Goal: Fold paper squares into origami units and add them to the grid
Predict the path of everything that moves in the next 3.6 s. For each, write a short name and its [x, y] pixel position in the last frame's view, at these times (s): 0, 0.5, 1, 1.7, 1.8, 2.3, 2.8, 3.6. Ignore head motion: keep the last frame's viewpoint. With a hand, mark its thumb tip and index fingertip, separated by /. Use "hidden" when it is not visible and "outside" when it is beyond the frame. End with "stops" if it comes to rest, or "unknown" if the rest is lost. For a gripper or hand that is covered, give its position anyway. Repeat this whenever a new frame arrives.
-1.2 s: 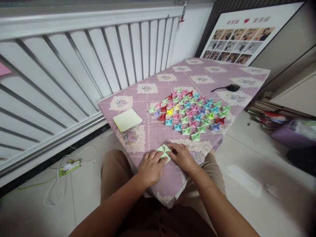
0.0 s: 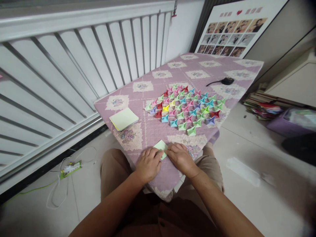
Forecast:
left hand: [159, 162]/[164, 152] [160, 163]/[164, 155] [160, 166]/[163, 158] [160, 166]/[164, 157] [160, 166]/[164, 158] [159, 167]/[164, 158] [157, 159]/[161, 156] [159, 151]/[158, 144]
right hand: [167, 154]/[163, 152] [169, 155]/[164, 151] [161, 166]/[158, 153] [164, 166]/[164, 152] [163, 166]/[163, 152] [164, 157]/[165, 148] [165, 152]/[168, 144] [165, 152]/[168, 145]

